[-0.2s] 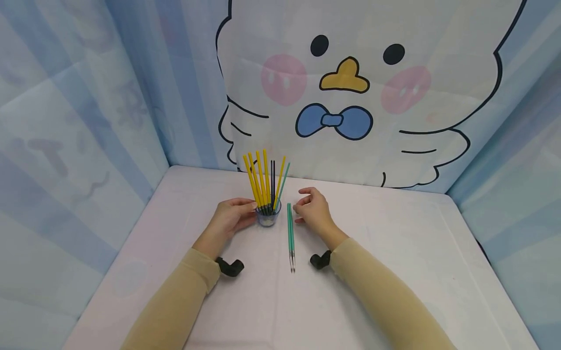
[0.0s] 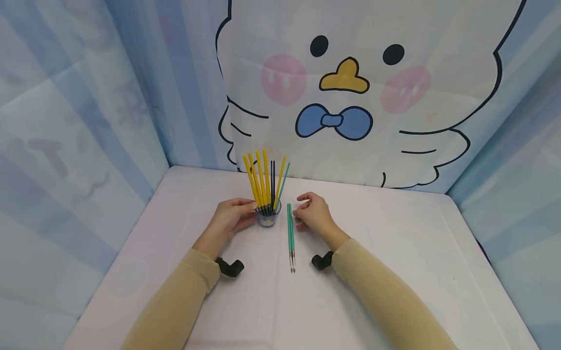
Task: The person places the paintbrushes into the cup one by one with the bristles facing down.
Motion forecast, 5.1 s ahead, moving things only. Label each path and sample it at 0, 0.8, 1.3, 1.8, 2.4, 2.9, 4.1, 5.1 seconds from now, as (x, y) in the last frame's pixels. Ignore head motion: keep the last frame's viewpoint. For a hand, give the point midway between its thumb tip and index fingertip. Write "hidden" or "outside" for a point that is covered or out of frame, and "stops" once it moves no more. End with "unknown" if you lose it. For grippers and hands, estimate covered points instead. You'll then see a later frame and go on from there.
green paintbrush: (292, 236) (292, 236) (294, 236) (296, 237) (301, 237) (301, 232) (300, 187) (287, 190)
right hand: (296, 205) (294, 216) (295, 216) (296, 215) (297, 215) (299, 208) (314, 169) (295, 174)

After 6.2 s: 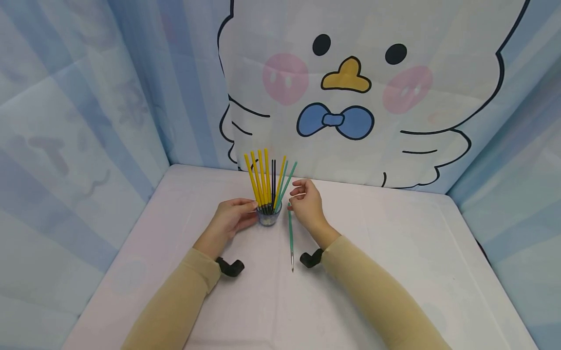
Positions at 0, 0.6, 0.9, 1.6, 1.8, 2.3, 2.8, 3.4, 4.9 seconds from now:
green paintbrush: (291, 236) (291, 236) (291, 236) (291, 236) (291, 237) (291, 237) (293, 236) (296, 235) (304, 194)
right hand: (294, 192) (295, 199) (294, 206) (292, 215) (291, 216) (290, 219) (292, 219) (294, 215) (315, 180)

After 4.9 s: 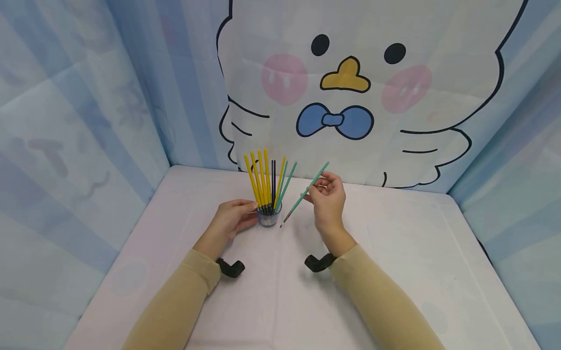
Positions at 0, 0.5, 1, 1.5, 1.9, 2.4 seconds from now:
green paintbrush: (304, 194) (300, 182) (291, 190) (287, 193) stops
right hand: (315, 180) (313, 172) (301, 178) (295, 182) (292, 185) (290, 191)

